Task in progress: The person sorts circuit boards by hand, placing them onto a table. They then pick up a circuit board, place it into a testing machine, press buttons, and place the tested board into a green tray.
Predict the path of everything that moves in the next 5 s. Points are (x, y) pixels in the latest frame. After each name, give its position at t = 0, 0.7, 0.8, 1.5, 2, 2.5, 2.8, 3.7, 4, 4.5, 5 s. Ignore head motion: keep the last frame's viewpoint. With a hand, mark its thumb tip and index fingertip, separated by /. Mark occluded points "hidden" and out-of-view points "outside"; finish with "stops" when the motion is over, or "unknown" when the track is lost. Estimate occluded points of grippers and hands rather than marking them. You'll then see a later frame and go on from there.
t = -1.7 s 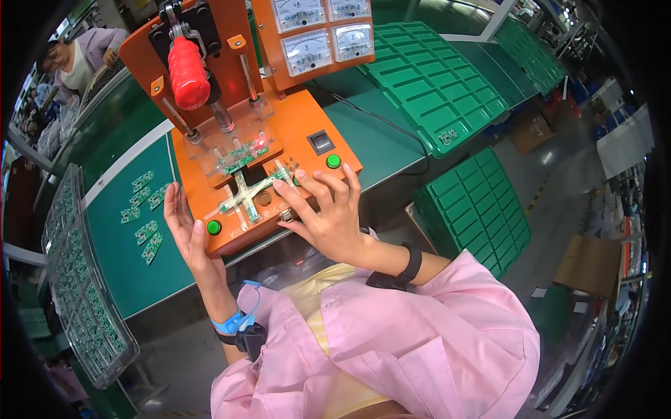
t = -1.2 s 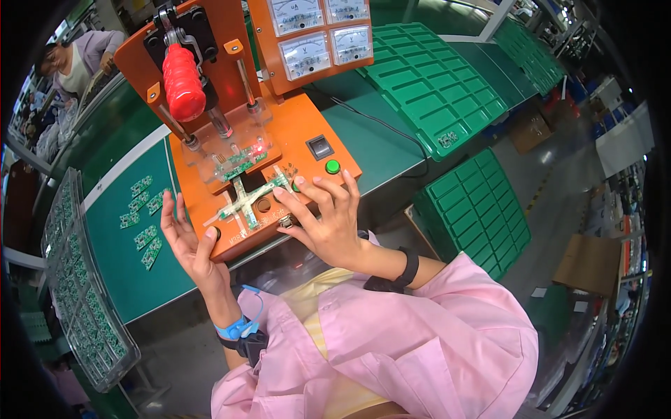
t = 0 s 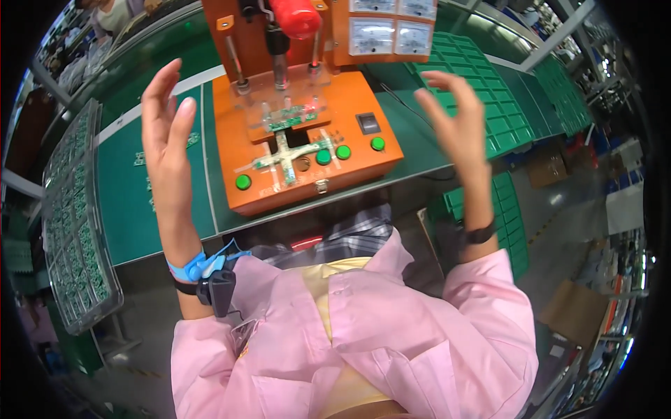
left hand: (187, 103)/(171, 69) (226, 84)/(235, 87) (222, 55)/(231, 58) (300, 75)/(300, 84) (316, 84)/(313, 93) (318, 83)/(311, 92) (306, 77)/(302, 86) (306, 55)/(301, 66) (319, 65)/(312, 77) (320, 65)/(311, 77) (171, 7)/(179, 24)
right hand: (423, 93)/(427, 74) outside outside (498, 46)/(503, 36) (454, 162)/(457, 152) (448, 157)/(451, 148) (447, 155)/(448, 148) (442, 148)/(442, 143) (439, 146)/(439, 141) (437, 139)/(435, 136) (415, 121)/(413, 118)

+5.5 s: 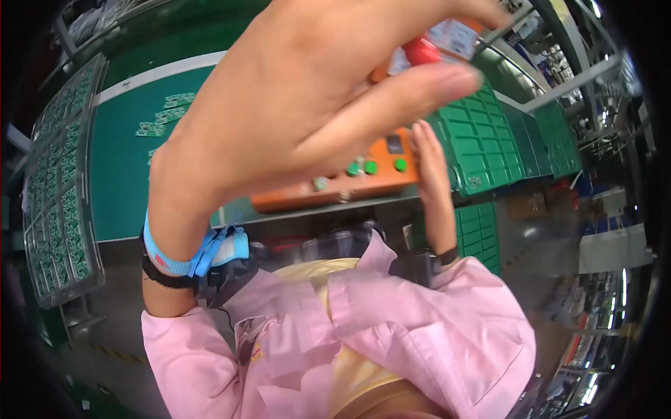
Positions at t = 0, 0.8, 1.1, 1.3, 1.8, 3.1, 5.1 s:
small green circuit board: hidden (338, 119) (338, 119) (338, 119) (338, 119) (338, 119) (351, 115)
left hand: (420, 65)/(414, 10) (204, 143)/(209, 120) (240, 152)/(225, 114) (261, 161)/(226, 114) (255, 161)/(227, 113) (259, 156)/(231, 109) (148, 178)/(152, 162)
right hand: (410, 127)/(405, 116) (320, 201)/(336, 170) (316, 195)/(337, 166) (316, 195)/(337, 165) (314, 194)/(338, 165) (385, 128)/(386, 114) (346, 124)/(349, 104)

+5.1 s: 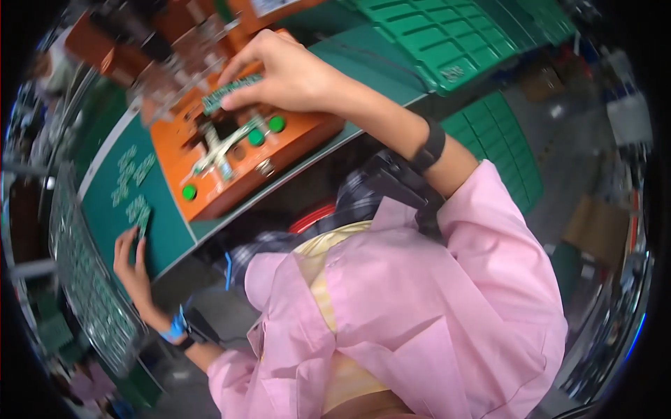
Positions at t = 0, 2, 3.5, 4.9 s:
red clamp lever handle: (112, 66) (112, 66) (112, 66) (121, 27)
small green circuit board: (231, 93) (442, 55) stops
small green circuit board: (143, 220) (207, 110) stops
right hand: (240, 101)/(236, 79) (322, 60)/(315, 38) (275, 185)/(261, 140) (278, 104)/(261, 73)

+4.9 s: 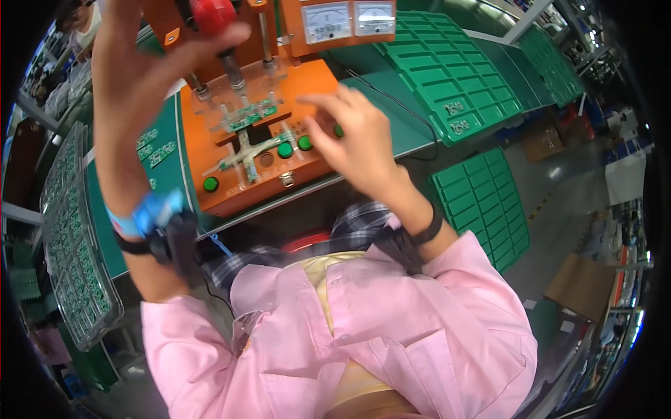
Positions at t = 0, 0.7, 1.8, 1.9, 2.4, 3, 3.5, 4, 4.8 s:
red clamp lever handle: (213, 13) outside hidden hidden hidden (221, 40) (210, 33) (210, 33) hidden
small green circuit board: (252, 114) (229, 117) (426, 87) (434, 87) stops
small green circuit board: (142, 191) (142, 191) (242, 116) stops
left hand: (209, 23)/outside (148, 211)/(137, 196) (222, 138)/(222, 121) (227, 137)/(229, 121) (201, 129)/(200, 116) (198, 61)/(198, 17) (155, 176)/(108, 140) (199, 173)/(161, 150) (209, 173)/(164, 144)
right hand: (308, 125)/(300, 95) (227, 134)/(230, 109) (402, 104)/(406, 77) (384, 113)/(388, 85) (367, 113)/(366, 87) (337, 97)/(340, 75) (312, 157)/(313, 108) (278, 195)/(278, 157) (313, 139)/(291, 113)

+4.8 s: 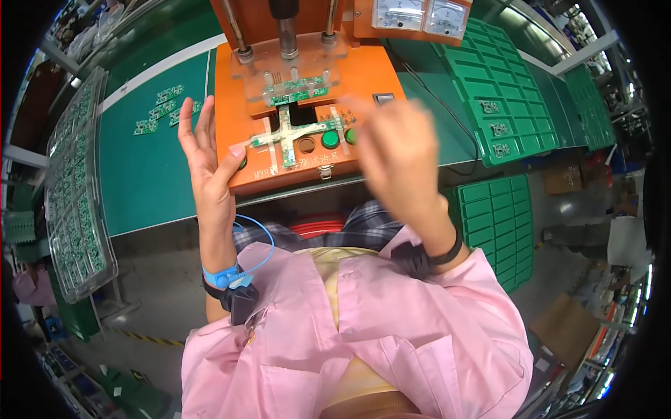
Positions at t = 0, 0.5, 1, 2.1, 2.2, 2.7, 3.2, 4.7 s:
small green circuit board: (297, 90) (297, 90) (291, 88) (487, 90) stops
small green circuit board: (176, 116) (176, 116) (176, 116) (267, 81) (294, 79) (306, 84) stops
right hand: (366, 131)/(352, 99) (330, 194)/(297, 158) (322, 86)/(323, 57) (493, 93)/(492, 70) (476, 90)/(478, 61) (411, 109)/(404, 87) (405, 105)/(405, 74) (383, 110)/(396, 76)

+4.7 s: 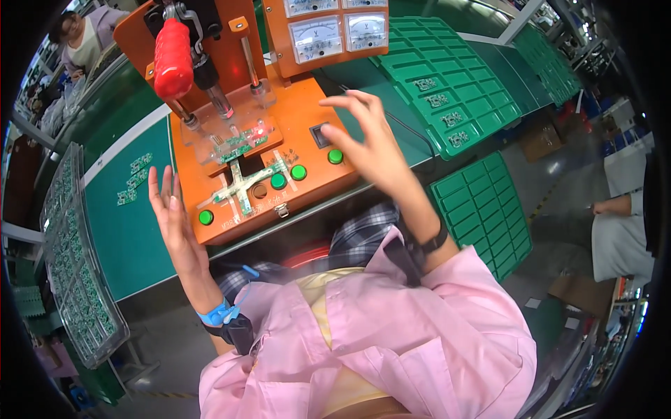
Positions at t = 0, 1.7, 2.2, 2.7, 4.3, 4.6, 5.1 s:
small green circuit board: (243, 144) (234, 144) (238, 126) (421, 58) (411, 72) stops
small green circuit board: (136, 179) (136, 179) (136, 179) (142, 169) (242, 142) stops
right hand: (321, 137)/(327, 102) (255, 147)/(250, 119) (243, 138)/(247, 115) (424, 66)/(421, 52) (341, 110)/(335, 93) (322, 125)/(322, 93) (286, 226)/(276, 188)

